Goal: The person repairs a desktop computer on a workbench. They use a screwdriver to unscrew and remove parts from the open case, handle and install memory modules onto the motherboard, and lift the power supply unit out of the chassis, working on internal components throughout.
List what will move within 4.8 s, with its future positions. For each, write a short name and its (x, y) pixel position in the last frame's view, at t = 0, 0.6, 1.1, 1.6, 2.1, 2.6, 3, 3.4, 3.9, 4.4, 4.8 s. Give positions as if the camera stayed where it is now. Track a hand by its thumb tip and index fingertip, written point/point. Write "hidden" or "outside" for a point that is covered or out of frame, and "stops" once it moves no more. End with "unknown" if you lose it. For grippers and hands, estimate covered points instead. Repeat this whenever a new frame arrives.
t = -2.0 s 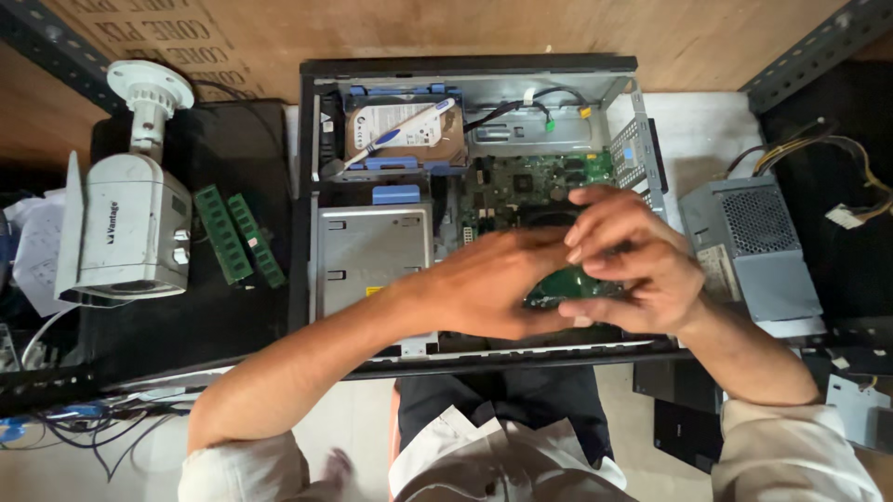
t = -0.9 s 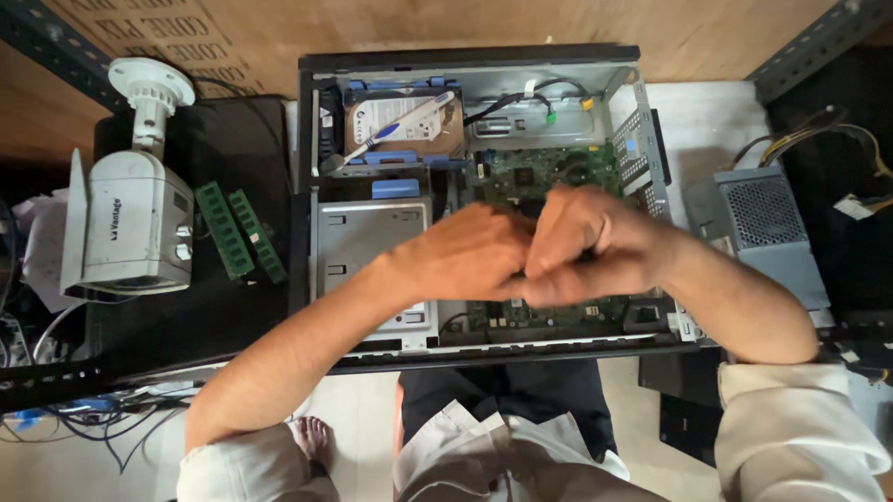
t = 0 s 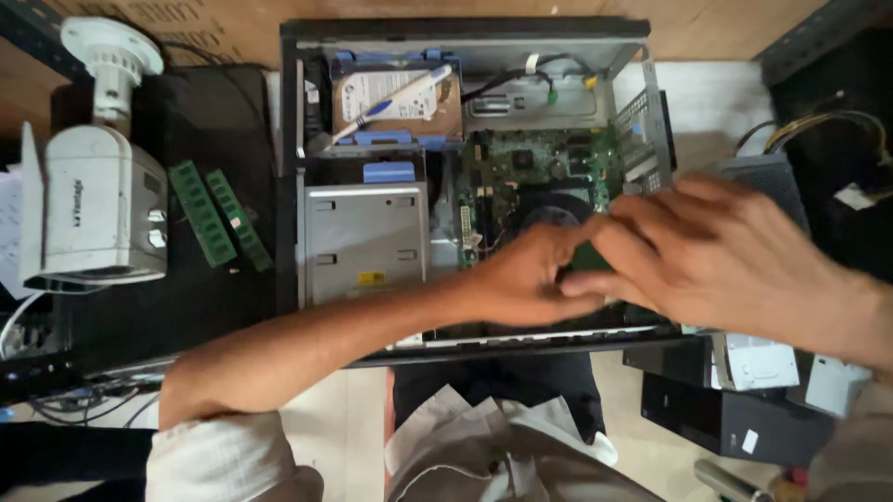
green-handled screwdriver: (586, 261) (583, 274) (574, 257) (562, 285) (547, 242) (534, 265) (536, 249) (546, 248) (541, 259) (538, 251) (549, 255)
left hand: (603, 296)/(615, 251) (599, 313)/(608, 272) (593, 308)/(617, 237) (599, 313)/(592, 295) (581, 292)/(576, 234) (579, 284)/(569, 276) (571, 277)/(578, 238) (576, 294)/(574, 253) (572, 282)/(571, 257) (573, 288)/(582, 225) (579, 289)/(577, 258)
right hand: (604, 284)/(620, 229) (594, 308)/(640, 247) (593, 295)/(626, 231) (656, 322)/(554, 256) (559, 275)/(603, 214) (612, 295)/(551, 247) (545, 293)/(563, 235) (553, 266)/(582, 221) (540, 300)/(557, 226) (565, 283)/(545, 221) (555, 286)/(593, 233)

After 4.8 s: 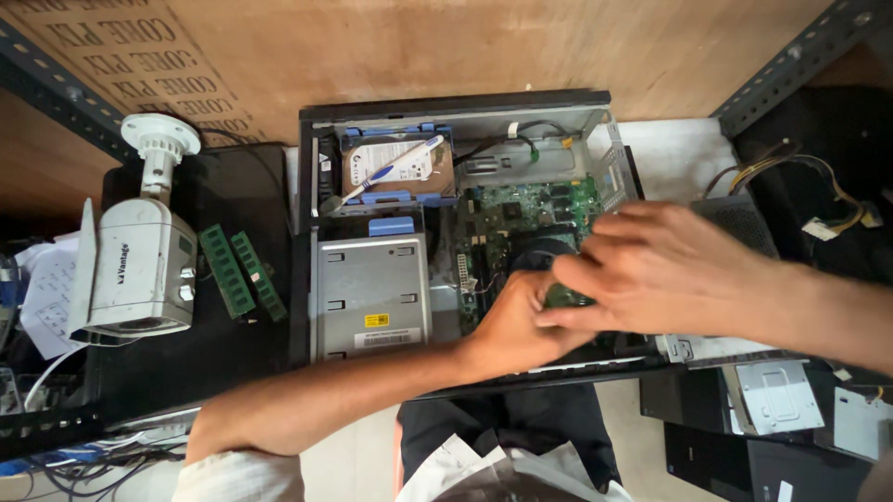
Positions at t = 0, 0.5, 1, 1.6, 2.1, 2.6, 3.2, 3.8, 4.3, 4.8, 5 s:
green-handled screwdriver: (562, 296) hidden hidden hidden hidden (527, 280) (582, 269) (557, 268) (540, 267) (561, 293) (562, 296)
left hand: (592, 324)/(587, 298) (573, 335)/(583, 300) (572, 313)/(575, 280) (582, 314)/(580, 281) (562, 305)/(551, 269) (573, 307)/(575, 268) (542, 317)/(547, 305) (566, 341)/(539, 307) (550, 311)/(511, 291) (564, 324)/(524, 294) (560, 327)/(523, 301)
right hand: (570, 321)/(598, 275) (539, 341)/(573, 339) (518, 281)/(535, 300) (516, 315)/(566, 304) (506, 307)/(526, 295) (570, 300)/(547, 294) (587, 299)/(587, 326) (558, 297)/(565, 302) (560, 280)/(525, 245) (567, 321)/(595, 277) (557, 326)/(581, 282)

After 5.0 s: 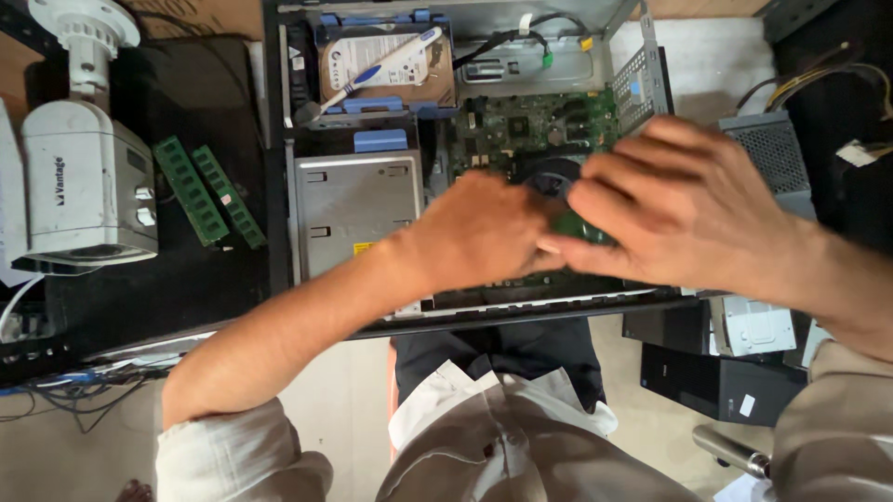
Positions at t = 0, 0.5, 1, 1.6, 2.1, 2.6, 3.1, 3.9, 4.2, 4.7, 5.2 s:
green-handled screwdriver: (572, 226) (562, 220) (572, 233) (586, 254) (567, 238) (548, 220) (540, 216) (581, 93) (544, 102) (557, 119) (639, 132)
left hand: (566, 259)/(526, 230) (556, 252)/(514, 216) (564, 251)/(535, 210) (546, 247)/(521, 235) (553, 239)/(531, 220) (547, 255)/(539, 234) (507, 228)/(514, 204) (470, 228)/(457, 207) (464, 215)/(467, 213) (490, 280)/(490, 266) (501, 306)/(525, 253)
right hand: (565, 258)/(597, 210) (559, 253)/(598, 200) (598, 270)/(572, 206) (530, 285)/(562, 243) (504, 165)/(560, 210) (534, 218)/(564, 231) (557, 151)/(602, 190) outside/(720, 58) outside/(611, 43) (644, 5)/(662, 72) (782, 34)/(798, 78)

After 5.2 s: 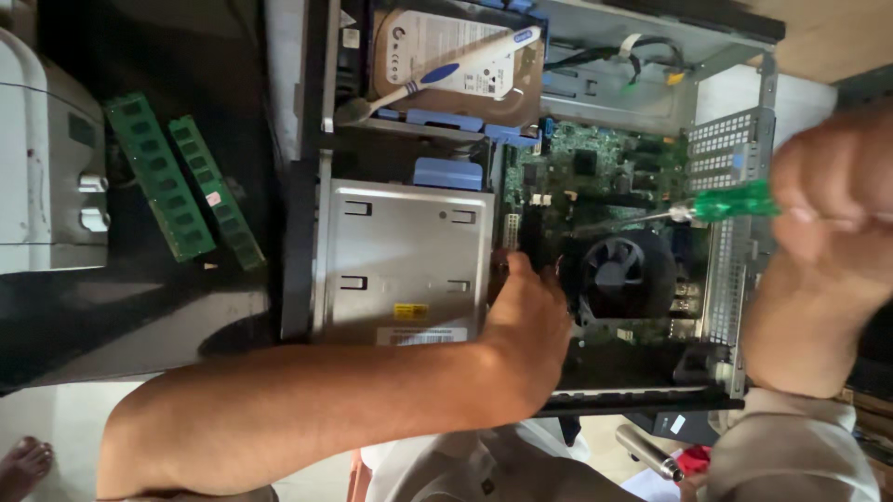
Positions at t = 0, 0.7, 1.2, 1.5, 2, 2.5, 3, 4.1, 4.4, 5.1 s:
green-handled screwdriver: (705, 208) (694, 220) (667, 232) (685, 242) (681, 237) (659, 186) (658, 174) (648, 200) (650, 186) (638, 226)
left hand: (517, 365)/(548, 305) (522, 367)/(543, 309) (594, 212)/(616, 187) (671, 270)/(735, 205) (667, 266)/(679, 208) (632, 226)/(630, 190) (624, 213)/(623, 177) (626, 228)/(620, 189) (629, 223)/(627, 168) (657, 261)/(667, 216)
right hand: outside (874, 205)/(876, 232) (784, 234)/(805, 230) (780, 285)/(779, 277) (705, 250)/(724, 212) (686, 200)/(701, 148) (692, 193)/(702, 136) (634, 221)/(673, 178) (670, 221)/(673, 154) (696, 241)/(680, 211)

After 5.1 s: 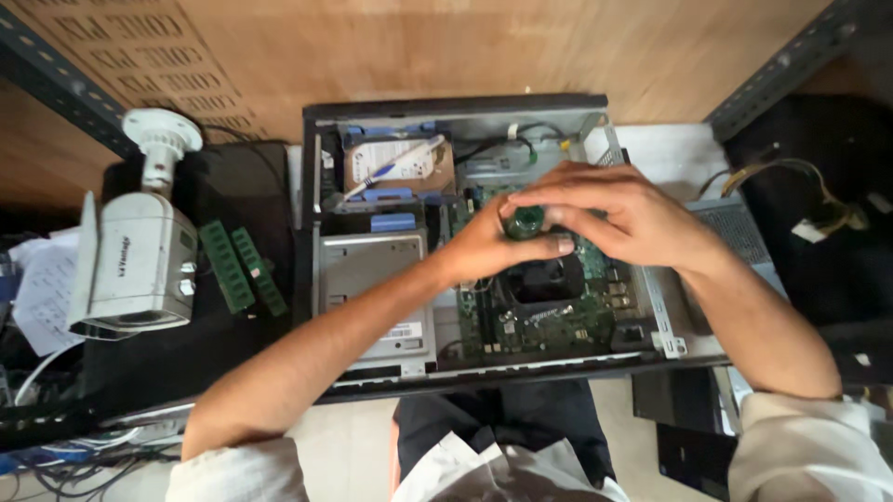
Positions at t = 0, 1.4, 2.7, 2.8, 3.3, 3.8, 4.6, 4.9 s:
green-handled screwdriver: (523, 223) (557, 187) (530, 190) (533, 198) (542, 190) (541, 194) (537, 188) (543, 200)
left hand: (560, 251)/(563, 220) (595, 213)/(587, 194) (567, 199)/(561, 191) (569, 212)/(566, 197) (578, 210)/(567, 198) (571, 218)/(562, 196) (576, 206)/(562, 198) (575, 231)/(562, 209)
right hand: (553, 218)/(513, 193) (547, 209)/(577, 168) (535, 213)/(542, 166) (549, 221)/(531, 184) (535, 203)/(568, 173) (534, 212)/(572, 173) (541, 218)/(565, 163) (561, 229)/(551, 180)

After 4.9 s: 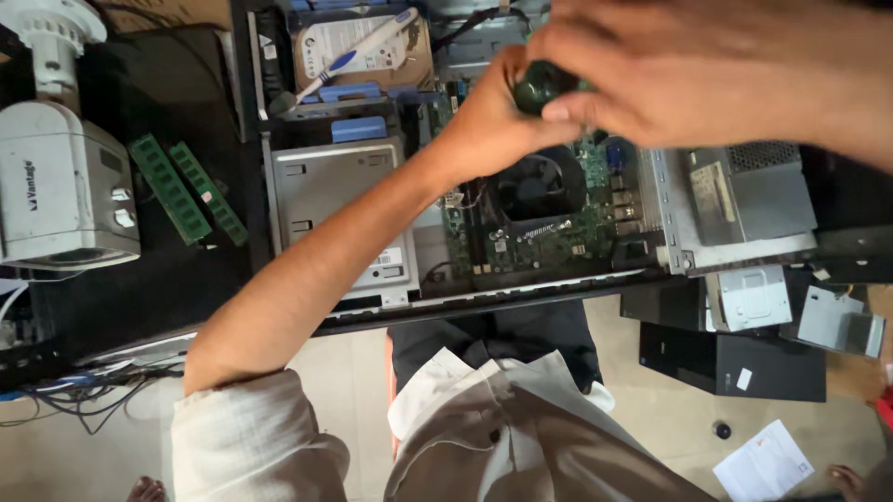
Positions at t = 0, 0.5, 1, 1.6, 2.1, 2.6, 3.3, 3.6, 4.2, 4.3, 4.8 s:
green-handled screwdriver: (540, 86) (548, 85) (535, 76) (537, 68) (543, 78) (430, 22) (400, 16) (418, 25) (438, 29) (439, 35) (456, 38)
left hand: (577, 127)/(562, 98) (587, 120)/(574, 105) (574, 108)/(570, 97) (580, 99)/(576, 89) (584, 106)/(575, 106) outside/(472, 39) outside/(425, 43) outside/(453, 48) (489, 10)/(474, 53) (487, 12)/(475, 56) (501, 20)/(505, 46)
right hand: (560, 123)/(550, 57) (548, 113)/(588, 49) (554, 100)/(563, 35) (553, 94)/(564, 29) (562, 108)/(571, 64) (564, 39)/(578, 32) (550, 229)/(519, 141) (552, 229)/(516, 139) (554, 226)/(523, 140) stops

